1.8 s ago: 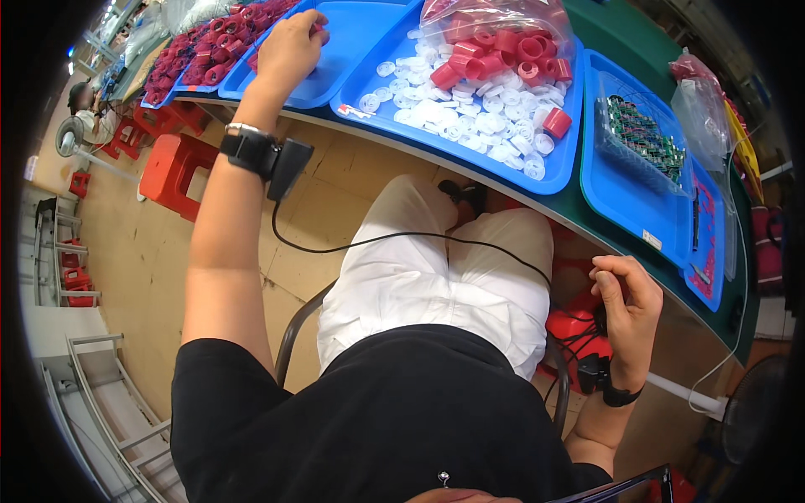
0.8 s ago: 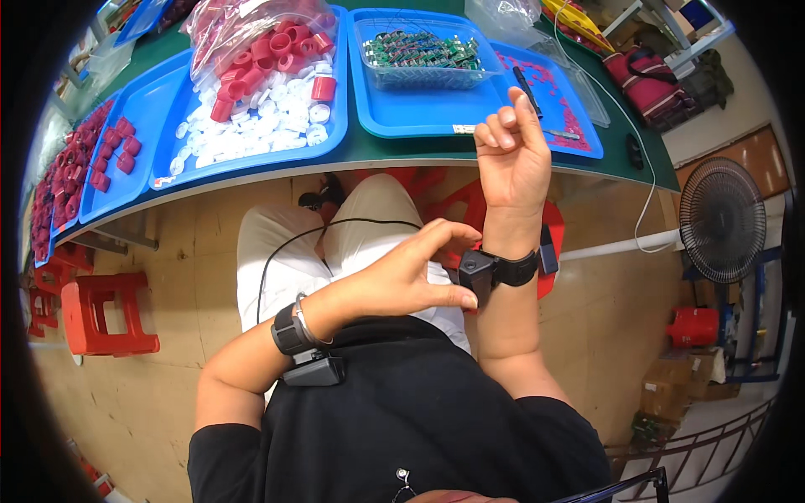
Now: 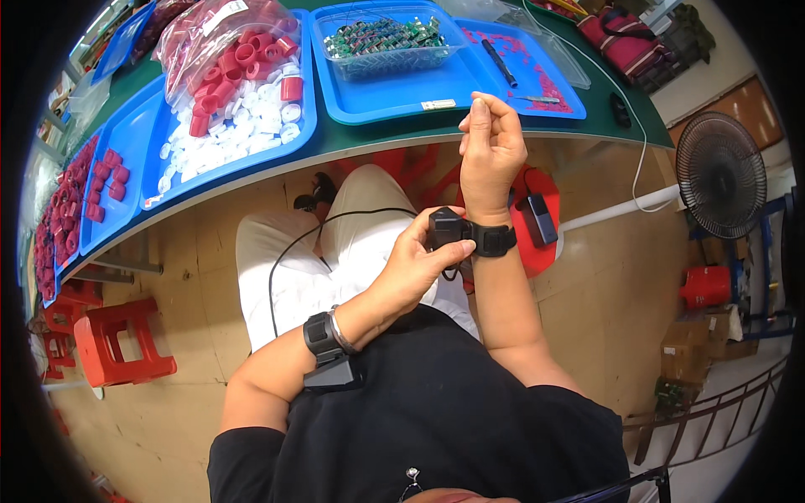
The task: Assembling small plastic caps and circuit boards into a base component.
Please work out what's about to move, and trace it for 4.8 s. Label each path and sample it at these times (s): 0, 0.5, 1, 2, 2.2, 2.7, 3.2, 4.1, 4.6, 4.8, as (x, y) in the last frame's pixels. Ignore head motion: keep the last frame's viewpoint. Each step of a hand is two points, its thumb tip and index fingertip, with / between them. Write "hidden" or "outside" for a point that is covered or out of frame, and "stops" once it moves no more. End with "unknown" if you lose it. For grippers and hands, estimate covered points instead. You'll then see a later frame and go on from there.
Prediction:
black wrist camera with strap and cable: (448, 229) (445, 249) (448, 241) (382, 215) (374, 203) (384, 215) (383, 216) (397, 237) (395, 232) (403, 235)
black wrist camera with strap and cable: (331, 373) (333, 370) (336, 370) (321, 347) (316, 339) (319, 311) (314, 320) (299, 355) stops
black lens cap: (623, 117) (623, 117) (623, 117) (623, 117) (623, 117) (621, 117) (541, 69) (521, 77) (525, 74) (525, 59)
black lens cap: (616, 102) (616, 102) (616, 102) (616, 102) (616, 102) (616, 104) (521, 55) (497, 59) (502, 76) (502, 76)
left hand: (471, 245)/(462, 213) (467, 262)/(459, 238) (472, 249)/(462, 227) (386, 193)/(389, 186) (379, 185)/(381, 178) (389, 206)/(388, 202) (397, 212)/(394, 203) (408, 257)/(417, 214) (404, 254)/(411, 212) (411, 252)/(419, 215)
right hand: (482, 104)/(476, 99) (459, 125)/(456, 123) (462, 133)/(452, 132) (448, 244)/(429, 223) (582, 123)/(576, 109) (613, 114)/(625, 110) (547, 81)/(552, 71) (533, 86)/(536, 79) (538, 80)/(541, 74) (529, 69)/(527, 58)

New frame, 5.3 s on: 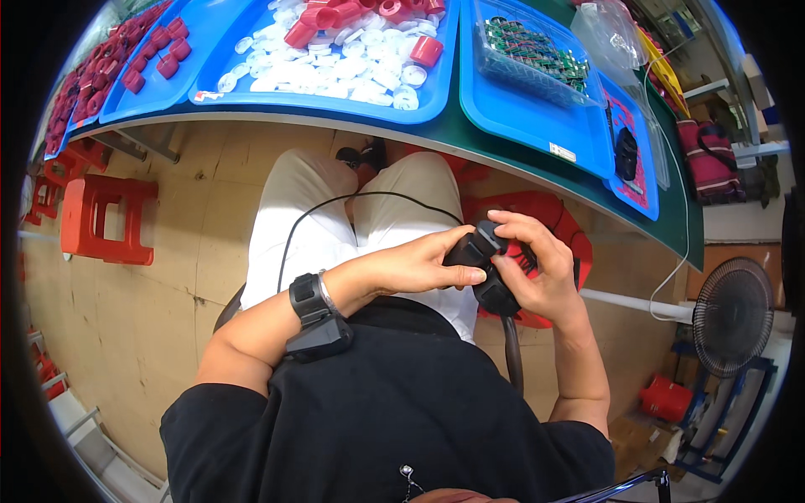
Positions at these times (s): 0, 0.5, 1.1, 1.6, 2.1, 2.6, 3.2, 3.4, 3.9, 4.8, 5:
black wrist camera with strap and cable: (475, 258) (473, 258) (469, 252) (469, 263) (477, 263) (478, 265) (547, 233) (537, 223) (528, 233) (517, 225) (520, 226)
black wrist camera with strap and cable: (320, 338) (321, 340) (324, 342) (324, 341) (325, 338) (328, 338) (367, 323) (370, 323) (368, 323) (361, 330) (362, 328)
black lens cap: (492, 235) (481, 240) (481, 235) (479, 245) (490, 247) (490, 251) (568, 215) (554, 207) (538, 211) (523, 206) (526, 208)
left hand: (488, 276)/(492, 252) (483, 279)/(490, 256) (482, 272)/(485, 251) (473, 283)/(482, 257) (484, 284)/(484, 263) (482, 289)/(489, 266) (551, 262)/(557, 235) (545, 251)/(546, 231) (546, 249)/(536, 247) (541, 242)/(534, 232) (545, 243)/(538, 233)
right hand: (503, 253)/(503, 230) (485, 261)/(483, 226) (484, 252)/(487, 226) (482, 263)/(484, 242) (490, 265)/(490, 237) (492, 266)/(488, 237) (557, 226)/(562, 194) (548, 219)/(551, 189) (508, 274)/(536, 193) (504, 258)/(529, 192) (510, 259)/(532, 195)

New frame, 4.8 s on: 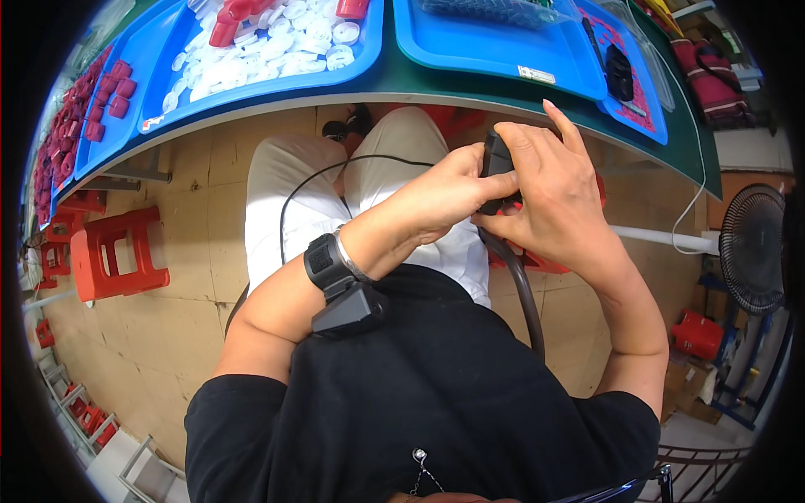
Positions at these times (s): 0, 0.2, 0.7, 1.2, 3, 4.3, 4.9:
black wrist camera with strap and cable: (501, 166) (504, 167) (621, 59) (565, 54) (554, 45) stops
black wrist camera with strap and cable: (348, 309) (349, 307) (339, 312) (331, 293) (347, 251) (421, 218) (399, 248)
black lens cap: (499, 143) (503, 145) (632, 34) (560, 36) (546, 28) stops
left hand: (530, 182)/(524, 172) (535, 183)/(529, 172) (541, 148)/(533, 129) (501, 141)/(509, 144) (394, 80)/(400, 84) (407, 217)/(407, 207) (361, 244)/(384, 200)
right hand: (494, 206)/(503, 127) (500, 206)/(507, 129) (598, 92)/(620, 18) (565, 82)/(572, 31) (348, 250)/(345, 225) (423, 209)/(394, 203) (398, 252)/(373, 234)

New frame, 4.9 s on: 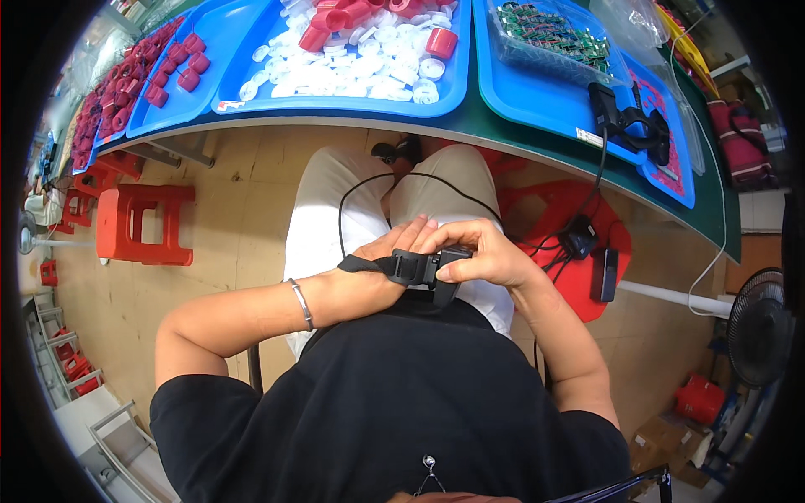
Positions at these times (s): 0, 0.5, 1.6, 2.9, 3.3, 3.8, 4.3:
black wrist camera with strap and cable: (447, 274) (465, 235) (447, 239) (452, 243) (456, 244) (454, 239) (450, 238)
black lens cap: (659, 138) (659, 138) (665, 128) (495, 226) (485, 231) (479, 232) (466, 232)
left hand: (410, 265)/(439, 228) (419, 281)/(438, 229) (440, 205)/(472, 202) (446, 212)/(470, 210) (451, 224)/(469, 215) (445, 215)/(464, 212) (441, 217)/(457, 213)
right hand: (445, 278)/(425, 258) (460, 227)/(453, 210) (664, 129)/(670, 128) (493, 254)/(488, 210) (477, 239)/(482, 221) (466, 256)/(475, 226) (447, 262)/(468, 216)

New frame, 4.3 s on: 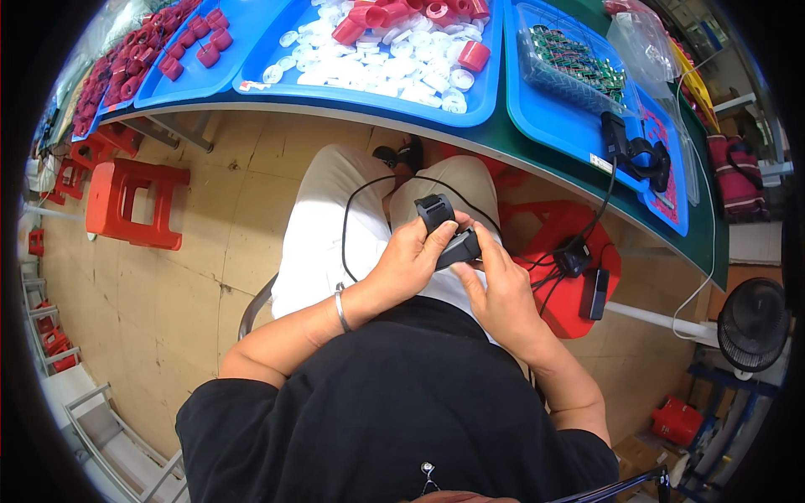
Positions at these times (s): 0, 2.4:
black wrist camera with strap and cable: (454, 246) (565, 79)
black lens cap: (473, 243) (583, 86)
right hand: (454, 270)/(479, 227) (701, 146)/(708, 134)

